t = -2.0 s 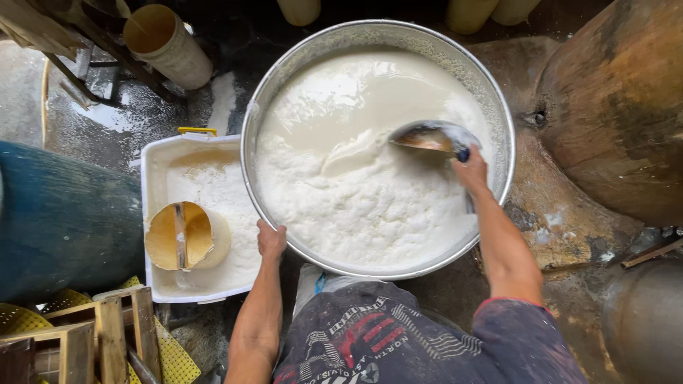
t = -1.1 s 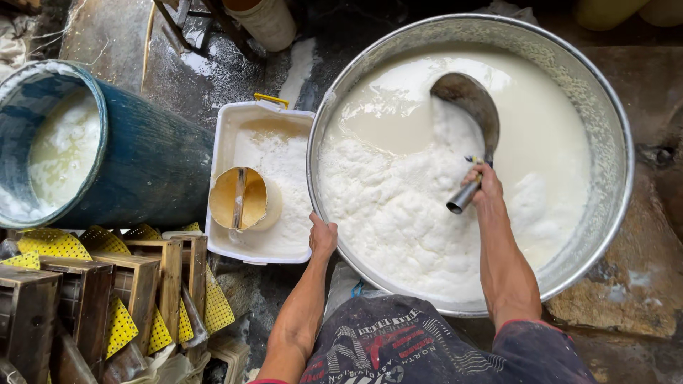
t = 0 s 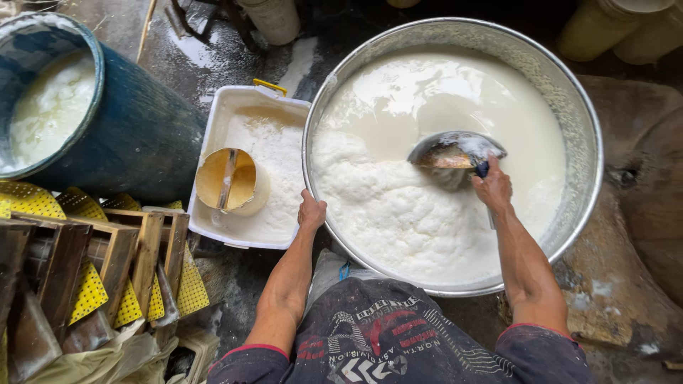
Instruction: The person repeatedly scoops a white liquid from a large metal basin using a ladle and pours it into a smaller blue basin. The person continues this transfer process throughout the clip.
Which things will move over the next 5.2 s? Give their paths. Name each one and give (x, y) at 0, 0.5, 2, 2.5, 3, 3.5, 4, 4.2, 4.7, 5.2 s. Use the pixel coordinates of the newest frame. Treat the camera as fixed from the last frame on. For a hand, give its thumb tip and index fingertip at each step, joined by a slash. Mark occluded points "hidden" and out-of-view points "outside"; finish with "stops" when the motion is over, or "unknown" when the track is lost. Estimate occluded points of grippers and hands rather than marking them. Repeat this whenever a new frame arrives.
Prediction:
large metal ladle: (460, 157) (521, 199) (408, 127) (476, 168) (512, 197) (464, 129) (396, 103) (400, 127) (474, 165) (512, 203)
right hand: (475, 177)/(491, 151) (526, 236)/(548, 226) (421, 144)/(432, 120) (486, 190)/(508, 170) (508, 243)/(511, 239) (460, 173)/(463, 174) (418, 122)/(428, 110) (416, 141)/(427, 120) (487, 186)/(507, 169) (515, 244)/(537, 236)

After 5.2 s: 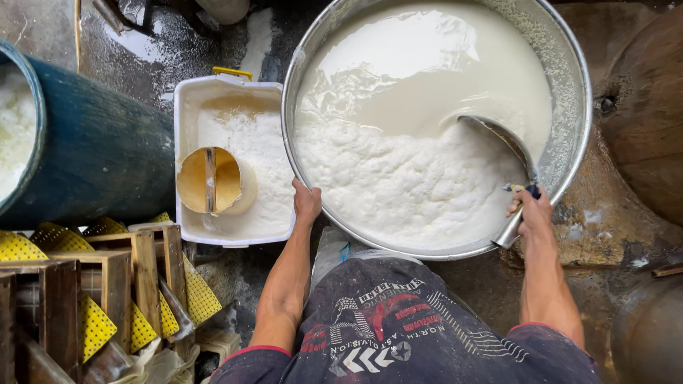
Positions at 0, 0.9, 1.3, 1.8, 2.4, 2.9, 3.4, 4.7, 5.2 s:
large metal ladle: (506, 154) (405, 57) (368, 91) (436, 128) (491, 159) (444, 94) (368, 68) (497, 164) (437, 102)
right hand: (515, 195)/(536, 183) (420, 99)/(423, 94) (388, 107)/(395, 82) (451, 147)/(465, 123) (492, 202)/(495, 194) (443, 141)/(446, 145) (394, 88)/(401, 73) (504, 202)/(516, 192) (444, 146)/(447, 142)

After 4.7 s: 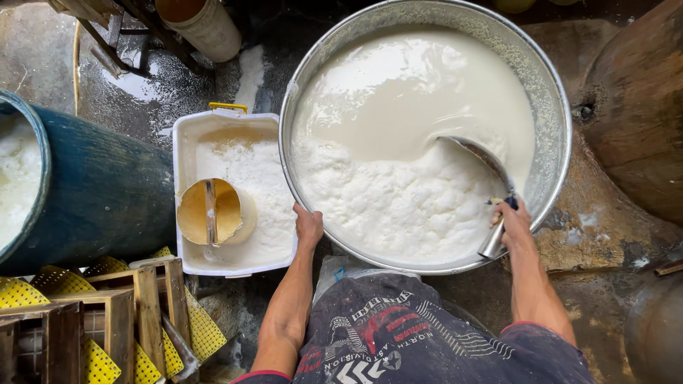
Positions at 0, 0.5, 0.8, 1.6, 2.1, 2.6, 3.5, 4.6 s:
large metal ladle: (482, 169) (419, 114) (380, 85) (413, 137) (489, 165) (459, 143) (363, 116) hidden
left hand: (317, 212)/(295, 203) (316, 212)/(295, 203) (316, 215)/(295, 206) (316, 214)/(296, 206) (328, 211)/(307, 202) (326, 212)/(305, 202) (320, 214)/(299, 205) (132, 243)/(150, 249)
right hand: (493, 205)/(505, 194) (430, 155)/(433, 151) (401, 118)/(405, 109) (431, 148)/(435, 124) (505, 191)/(520, 170) (463, 184)/(465, 184) (387, 124)/(392, 104) unknown

